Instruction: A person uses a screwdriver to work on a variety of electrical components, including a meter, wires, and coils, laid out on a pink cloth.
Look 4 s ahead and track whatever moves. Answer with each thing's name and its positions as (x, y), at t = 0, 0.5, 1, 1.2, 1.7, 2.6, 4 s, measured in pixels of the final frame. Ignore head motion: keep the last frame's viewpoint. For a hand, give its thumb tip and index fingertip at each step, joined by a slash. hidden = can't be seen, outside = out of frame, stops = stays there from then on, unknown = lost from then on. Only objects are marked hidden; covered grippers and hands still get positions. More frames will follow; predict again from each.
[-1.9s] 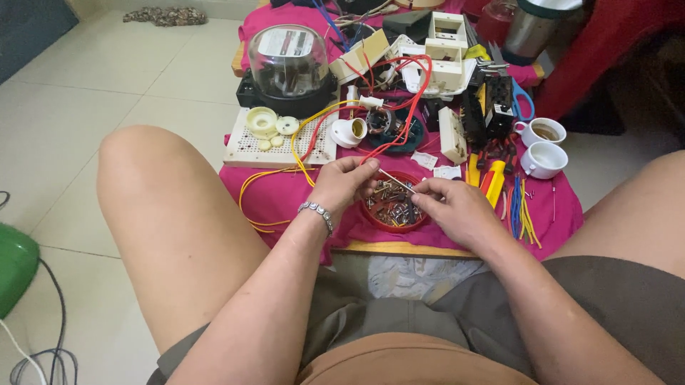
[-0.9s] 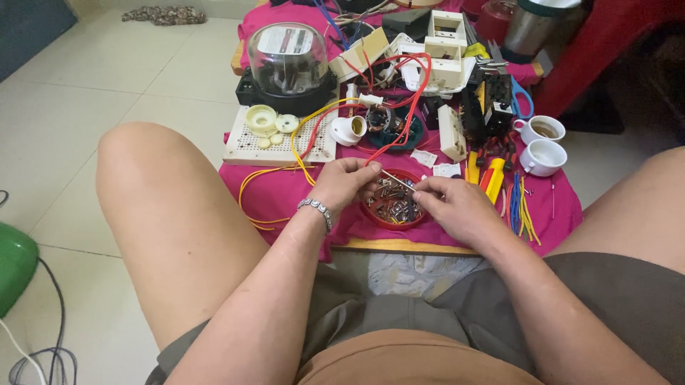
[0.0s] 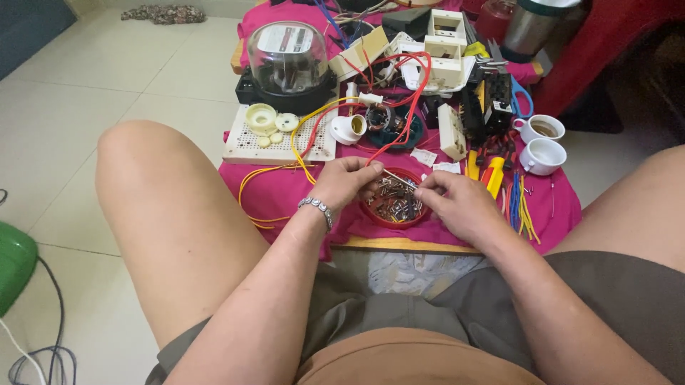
red-handled screwdriver: (408, 185) (408, 185) (409, 186) (410, 186) (409, 186) (406, 185) (431, 172)
left hand: (379, 169)/(376, 169) (380, 169)/(377, 169) (380, 169)/(377, 170) (380, 171)/(377, 169) (381, 171)/(379, 171) (382, 173)/(380, 172) (361, 186)/(366, 168)
right hand: (423, 196)/(422, 198) (425, 196)/(421, 200) (424, 195)/(415, 202) (420, 202)/(417, 195) (420, 199)/(415, 198) (421, 195)/(410, 198) (429, 184)/(418, 164)

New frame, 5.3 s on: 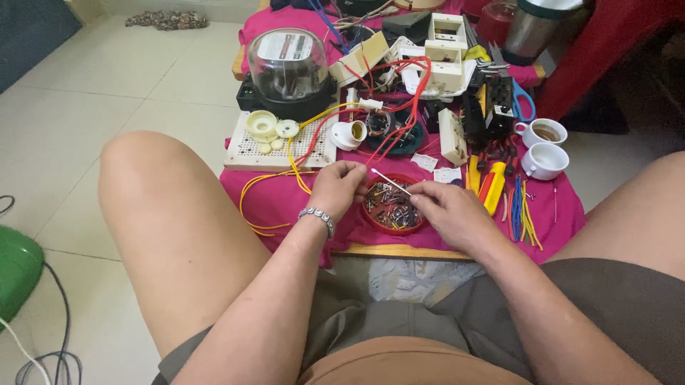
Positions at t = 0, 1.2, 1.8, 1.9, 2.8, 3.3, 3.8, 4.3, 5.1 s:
left hand: (363, 169)/(364, 172) (373, 167)/(375, 170) (373, 167)/(374, 171) (373, 167)/(374, 171) (374, 169)/(374, 170) (378, 175)/(377, 175) (377, 184)/(376, 182) stops

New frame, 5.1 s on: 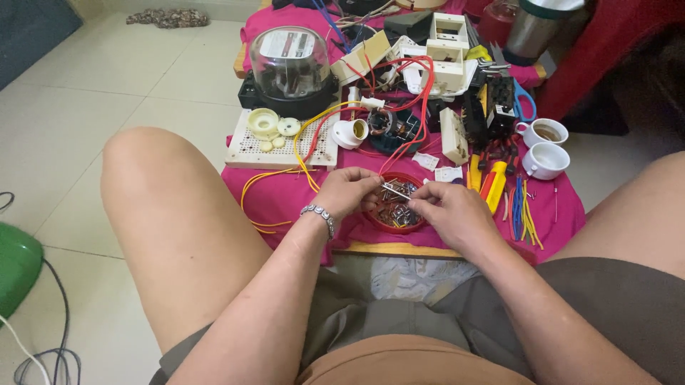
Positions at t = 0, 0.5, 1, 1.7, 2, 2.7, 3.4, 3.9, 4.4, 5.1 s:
left hand: (379, 181)/(378, 180) (378, 184)/(381, 182) (379, 183)/(382, 184) (386, 191)/(381, 185) (370, 162)/(356, 146) (377, 181)/(373, 171) (379, 177)/(377, 170) (379, 183)/(379, 175) stops
right hand: (418, 207)/(413, 208) (419, 203)/(410, 206) (418, 206)/(411, 207) (417, 203)/(411, 202) (419, 196)/(413, 195) (416, 204)/(412, 192) (419, 200)/(412, 197) (421, 199)/(412, 203) (420, 201)/(415, 202) (419, 206)/(417, 197)

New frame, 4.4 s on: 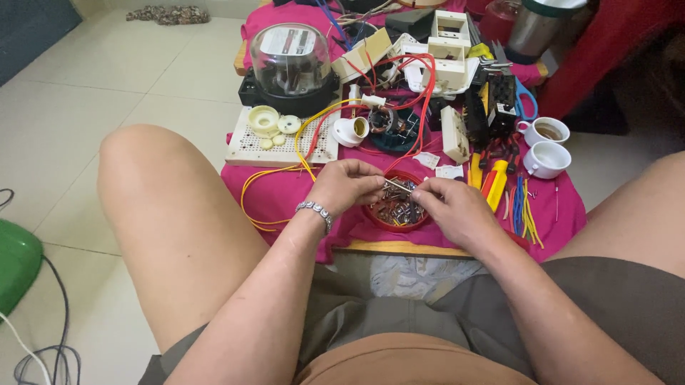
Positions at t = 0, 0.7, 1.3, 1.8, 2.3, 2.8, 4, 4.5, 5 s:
red-handled screwdriver: (406, 189) (409, 191) (406, 191) (407, 194) (405, 192) (407, 184) (455, 198) (460, 184) (456, 182)
left hand: (380, 182)/(378, 174) (382, 182)/(379, 174) (382, 182)/(380, 174) (383, 184)/(380, 176) (383, 185)/(381, 176) (380, 168)/(375, 164) (381, 179)/(381, 168) (379, 170)/(384, 163) (373, 130)/(379, 122)
right hand: (420, 200)/(414, 202) (418, 206)/(417, 197) (420, 200)/(413, 203) (415, 206)/(414, 196) (418, 203)/(408, 201) (420, 196)/(409, 193) (453, 156)/(445, 156) (455, 159)/(442, 157) (452, 163)/(436, 161)

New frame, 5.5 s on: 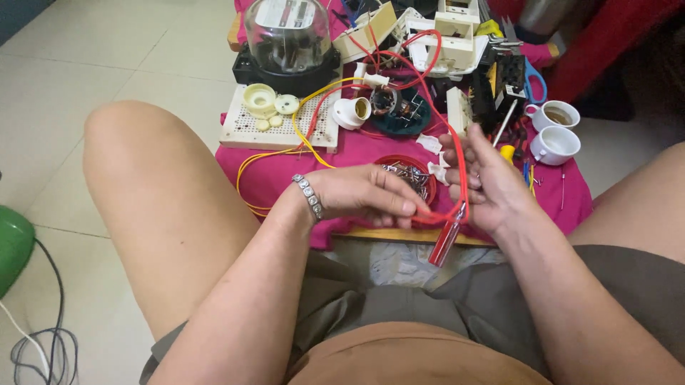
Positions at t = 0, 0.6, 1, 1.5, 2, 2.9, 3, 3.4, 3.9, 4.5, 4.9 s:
red-handled screwdriver: (469, 195) (438, 211) (456, 201) (469, 197) (468, 194) (471, 173) (476, 170) (462, 169) (449, 175) (435, 189) (414, 197)
red cord with white plug: (455, 139) (405, 151) (401, 147) (394, 166) (298, 109) (341, 80) (338, 77) (335, 103) (316, 125) (292, 161) (293, 158)
left hand: (412, 212)/(422, 208) (404, 145)/(401, 119) (394, 149)/(413, 125) (400, 172)/(408, 161) (289, 121)/(292, 112) (337, 86)/(348, 87) (329, 86)/(337, 85) (334, 111)/(328, 84) (407, 180)/(425, 144) (393, 139)/(375, 108) (381, 136)/(369, 118)
right hand: (476, 126)/(445, 140) (403, 155)/(406, 191) (454, 132)/(416, 152) (470, 147)/(459, 139) (468, 134)/(449, 137) (425, 165)/(430, 149) (432, 153)/(440, 141) (419, 156)/(420, 147) (408, 169)/(406, 162) (417, 161)/(405, 183) (399, 184)/(395, 196)

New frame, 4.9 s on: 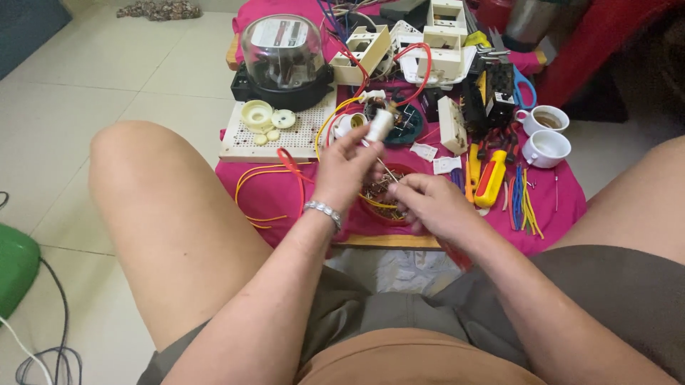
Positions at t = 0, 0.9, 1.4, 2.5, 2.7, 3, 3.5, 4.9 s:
red-handled screwdriver: (412, 203) (421, 183) (422, 176) (423, 181) (424, 180) (434, 179) (444, 222) (436, 219)
red cord with white plug: (293, 169) (311, 147) (316, 144) (269, 170) (270, 170) (271, 170) (270, 171) (275, 167)
left hand: (378, 145)/(366, 128) (292, 107)/(304, 105) (289, 110)/(320, 105) (329, 121)/(322, 111) (338, 133)/(336, 125) (348, 142)/(351, 139) (358, 146)/(354, 144) (362, 148)/(362, 143)
right hand: (397, 191)/(394, 203) (419, 202)/(407, 176) (426, 197)/(416, 173) (424, 202)/(415, 177) (425, 200)/(415, 174) (433, 194)/(425, 174) (441, 239)/(439, 205) (440, 220)/(424, 205)

